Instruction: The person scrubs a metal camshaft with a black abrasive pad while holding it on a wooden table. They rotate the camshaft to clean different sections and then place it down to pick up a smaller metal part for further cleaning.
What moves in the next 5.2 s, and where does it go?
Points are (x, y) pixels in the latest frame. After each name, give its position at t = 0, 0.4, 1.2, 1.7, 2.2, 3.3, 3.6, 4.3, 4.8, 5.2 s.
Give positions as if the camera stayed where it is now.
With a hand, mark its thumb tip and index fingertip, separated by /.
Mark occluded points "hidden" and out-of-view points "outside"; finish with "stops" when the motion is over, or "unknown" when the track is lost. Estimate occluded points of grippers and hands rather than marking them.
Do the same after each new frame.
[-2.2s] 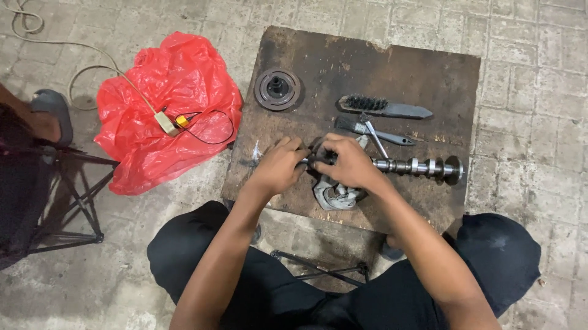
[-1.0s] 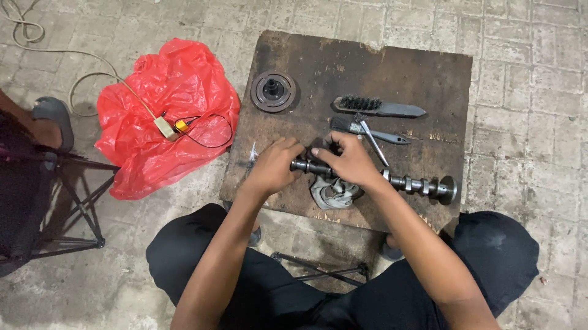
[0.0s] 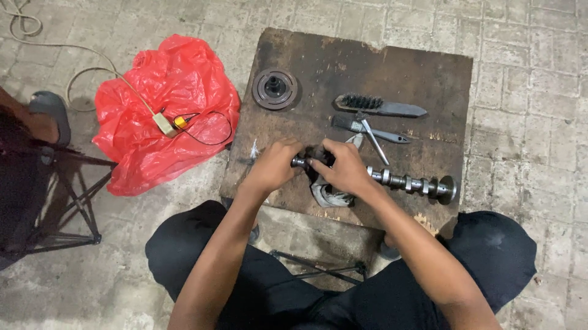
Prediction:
right hand: (315, 163)/(319, 163) (310, 170)/(319, 167) (318, 145)/(321, 150) (307, 173)/(317, 170) (310, 166)/(316, 166) (309, 164)/(321, 165) (304, 173)/(317, 168) (307, 168)/(321, 170) (304, 174)/(318, 172) (306, 166)/(319, 171)

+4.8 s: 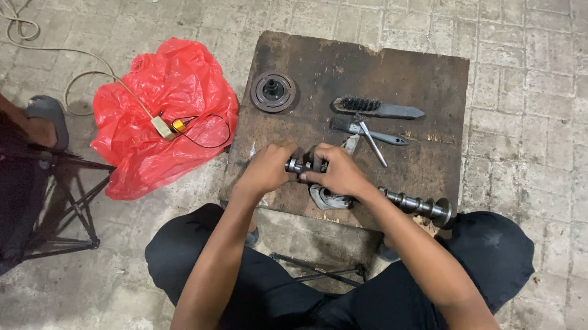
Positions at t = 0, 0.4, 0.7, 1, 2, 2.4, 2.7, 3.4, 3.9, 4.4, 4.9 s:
metal camshaft: (365, 188) (365, 188) (365, 189) (364, 188) (364, 189) (365, 188) (364, 189) (364, 186) (365, 184) (363, 178) (364, 167)
black abrasive pad: (311, 162) (313, 158) (311, 160) (312, 161) (317, 155) (312, 161) (314, 159) (320, 154) (330, 153) (337, 155) (335, 148)
right hand: (303, 177)/(316, 174) (305, 168)/(318, 174) (304, 171)/(319, 171) (303, 172)/(317, 170) (309, 160)/(322, 168) (305, 171)/(318, 173) (306, 171)/(319, 171) (313, 167)/(325, 168) (326, 156)/(338, 152) (339, 156)/(344, 159) (339, 144)/(346, 151)

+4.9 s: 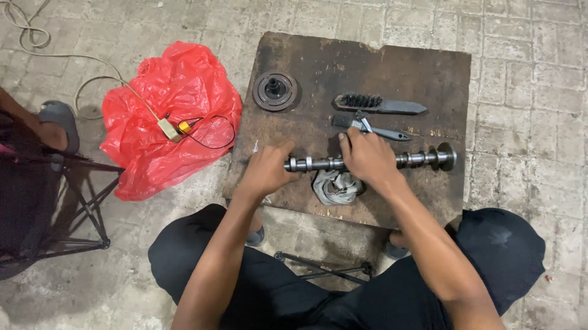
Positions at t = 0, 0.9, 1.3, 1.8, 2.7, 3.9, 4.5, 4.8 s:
black abrasive pad: (337, 145) (339, 150) (335, 156) (334, 157) (321, 152) (314, 170) stops
left hand: (298, 178)/(291, 161) (307, 182)/(304, 166) (307, 182)/(304, 168) (308, 184)/(305, 169) (308, 185)/(309, 165) (304, 184)/(307, 165) (302, 185)/(304, 171) (301, 186)/(301, 173)
right hand: (341, 140)/(348, 147) (329, 155)/(339, 160) (330, 163)/(336, 153) (331, 164)/(335, 161) (316, 165)/(318, 153) (313, 195)/(320, 168) (322, 189)/(323, 171) (325, 188)/(322, 178)

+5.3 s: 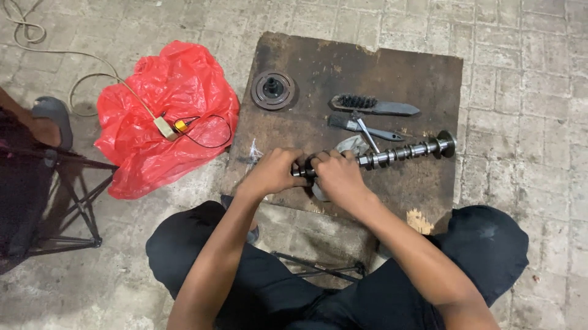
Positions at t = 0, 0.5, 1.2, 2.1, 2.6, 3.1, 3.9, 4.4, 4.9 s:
black abrasive pad: (311, 168) (316, 170) (308, 171) (305, 168) (313, 151) (311, 161) (308, 171) stops
right hand: (321, 172)/(318, 169) (320, 178)/(327, 175) (313, 173)/(308, 166) (307, 176)/(307, 176) (316, 150)/(309, 151) (307, 174)/(310, 164) (307, 175)/(313, 166) (308, 176)/(316, 165) (308, 177)/(314, 170)

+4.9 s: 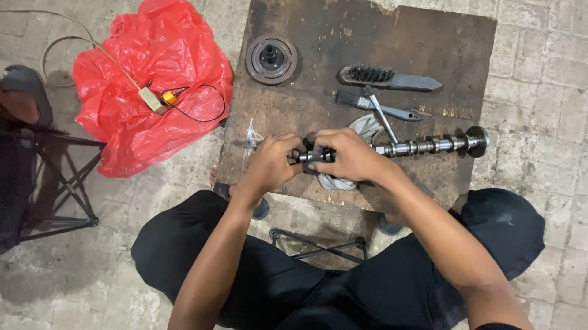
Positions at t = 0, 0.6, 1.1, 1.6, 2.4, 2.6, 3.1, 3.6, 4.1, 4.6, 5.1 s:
metal camshaft: (384, 150) (385, 151) (386, 151) (383, 150) (383, 150) (384, 151) (383, 150) (383, 149) (385, 148) (387, 141) (388, 138)
black abrasive pad: (313, 159) (313, 152) (322, 145) (317, 151) (312, 145) (310, 151) (309, 148) (309, 144) (322, 125) (312, 146) (310, 147)
left hand: (312, 166)/(304, 156) (310, 166)/(303, 156) (309, 166)/(303, 156) (304, 165)/(301, 154) (307, 165)/(301, 153) (305, 165)/(300, 156) (307, 164)/(298, 157) (306, 163)/(297, 157) (310, 167)/(303, 159) (302, 155)/(306, 159) (304, 154)/(307, 164)
right hand: (312, 167)/(319, 159) (310, 158)/(319, 153) (316, 147)/(324, 148) (310, 158)/(309, 155) (305, 158)/(309, 149) (306, 165)/(307, 150) (304, 162)/(306, 150) (306, 145)/(315, 146) (317, 127)/(322, 137) (312, 155)/(321, 152) (312, 159)/(309, 155)

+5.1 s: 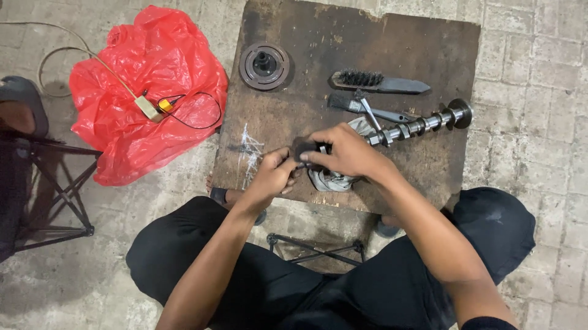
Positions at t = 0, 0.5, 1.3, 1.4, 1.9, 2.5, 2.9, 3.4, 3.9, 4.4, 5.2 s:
metal camshaft: (379, 138) (379, 138) (380, 133) (378, 130) (375, 127) (380, 134) (379, 139) (385, 148) (384, 153) stops
black abrasive pad: (304, 149) (302, 146) (316, 141) (317, 140) (307, 147) (313, 146) (313, 141) (319, 155) (316, 142) (319, 154) (320, 148)
left hand: (299, 157)/(302, 166) (299, 158)/(301, 163) (298, 151)/(308, 167) (297, 145)/(303, 172) (296, 149)/(289, 181) (295, 154)/(302, 158) (301, 154)/(309, 161) (307, 161)/(309, 153) (302, 165)/(300, 150) (300, 163)/(297, 152) (303, 167)/(301, 153)
right hand: (306, 161)/(304, 157) (306, 152)/(307, 153) (314, 142)/(324, 147) (318, 141)/(327, 147) (303, 156)/(318, 152) (314, 152)/(327, 153) (311, 147)/(326, 149) (315, 161)/(324, 159) (311, 147)/(325, 150) (314, 168)/(323, 159) (313, 159)/(318, 154)

